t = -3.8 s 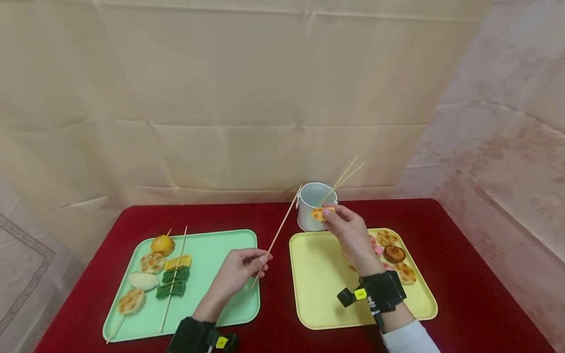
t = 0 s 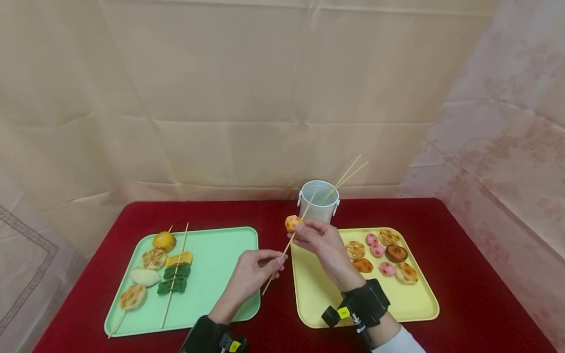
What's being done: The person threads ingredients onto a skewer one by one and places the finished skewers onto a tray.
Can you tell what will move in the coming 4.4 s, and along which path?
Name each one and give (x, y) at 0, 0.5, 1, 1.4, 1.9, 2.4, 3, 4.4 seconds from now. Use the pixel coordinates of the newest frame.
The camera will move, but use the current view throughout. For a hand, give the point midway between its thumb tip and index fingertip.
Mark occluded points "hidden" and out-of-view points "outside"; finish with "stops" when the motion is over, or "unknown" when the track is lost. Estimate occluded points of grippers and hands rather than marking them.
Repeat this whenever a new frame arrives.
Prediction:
bamboo skewer: (289, 243) (290, 242) (292, 241) (286, 241) (285, 240) (284, 238) (279, 241) (277, 242)
light orange grilled food wedge: (293, 224) (294, 225) (295, 226) (284, 235) (285, 233) (282, 235) (278, 237) (277, 238)
dark orange grilled food wedge: (362, 266) (362, 266) (362, 266) (362, 266) (362, 266) (362, 266) (360, 264) (335, 226)
left hand: (287, 258) (289, 257) (289, 256) (285, 253) (285, 252) (281, 254) (276, 256) (275, 256)
right hand: (297, 224) (297, 225) (295, 227) (285, 235) (298, 226) (343, 243) (359, 267) (333, 218)

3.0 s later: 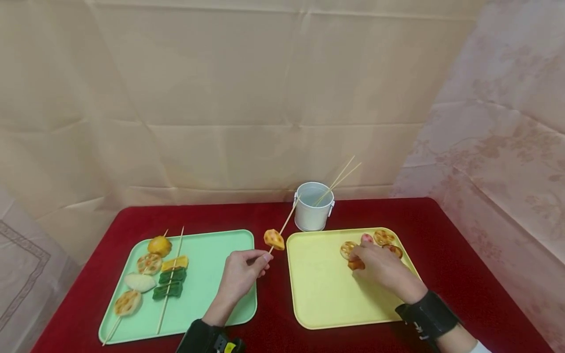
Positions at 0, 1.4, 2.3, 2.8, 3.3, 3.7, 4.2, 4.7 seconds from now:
bamboo skewer: (275, 243) (273, 243) (276, 245) (275, 247) (279, 252) stops
light orange grilled food wedge: (274, 239) (273, 240) (274, 244) (273, 244) (278, 251) stops
dark orange grilled food wedge: (356, 264) (330, 226) (314, 217) (317, 211) (321, 207) stops
left hand: (273, 258) (271, 258) (272, 261) (270, 261) (273, 269) stops
right hand: (355, 267) (328, 219) (320, 211) (323, 206) stops

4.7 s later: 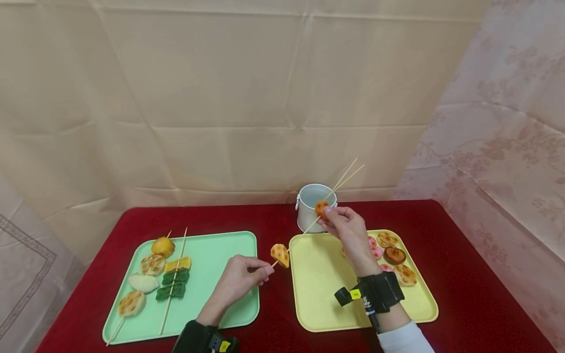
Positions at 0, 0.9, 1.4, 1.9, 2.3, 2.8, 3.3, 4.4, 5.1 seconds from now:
bamboo skewer: (282, 256) (282, 254) (281, 250) (281, 249) (276, 247) (271, 244) (270, 243) (272, 245) (274, 247)
light orange grilled food wedge: (280, 255) (281, 252) (279, 248) (278, 248) (274, 245) (268, 243) (267, 242) (270, 244) (272, 246)
dark orange grilled food wedge: (322, 210) (311, 215) (297, 223) (287, 234) (283, 232) (278, 230) (276, 229) (279, 231) (282, 234)
lotus root slice: (350, 251) (350, 251) (350, 251) (350, 251) (350, 251) (350, 251) (347, 247) (335, 222) (328, 216)
left hand: (274, 272) (274, 270) (274, 266) (274, 265) (270, 263) stops
right hand: (329, 209) (318, 214) (304, 224) (294, 236) (318, 223) (347, 235) (348, 249) (330, 223) (331, 213)

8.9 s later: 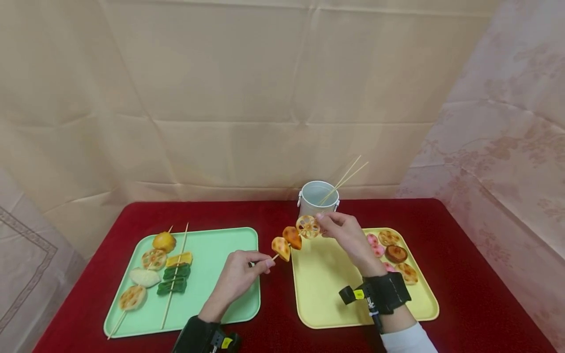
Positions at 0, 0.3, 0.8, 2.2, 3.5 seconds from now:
bamboo skewer: (282, 249) (278, 246) (255, 243) (197, 284) (198, 279)
light orange grilled food wedge: (281, 248) (275, 246) (253, 243) (198, 274) (197, 272)
dark orange grilled food wedge: (292, 237) (285, 235) (262, 230) (202, 261) (203, 259)
lotus root slice: (308, 227) (300, 223) (274, 216) (207, 245) (207, 243)
left hand: (274, 264) (268, 262) (248, 262) (193, 295) (262, 234)
right hand: (316, 218) (323, 214) (324, 214) (321, 216) (327, 213)

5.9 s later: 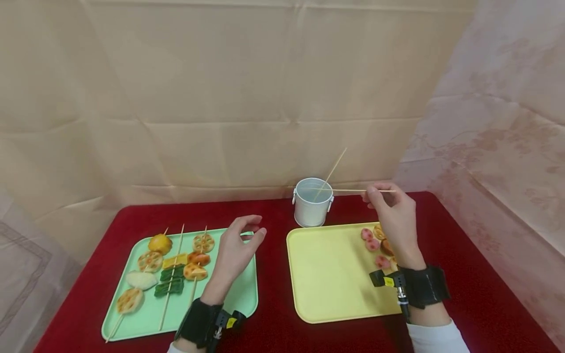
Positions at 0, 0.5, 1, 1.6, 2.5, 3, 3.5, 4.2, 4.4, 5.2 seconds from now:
bamboo skewer: hidden (342, 191) (270, 218) (256, 226) (266, 227) (274, 223) (271, 223) (268, 223) (265, 224) (263, 231)

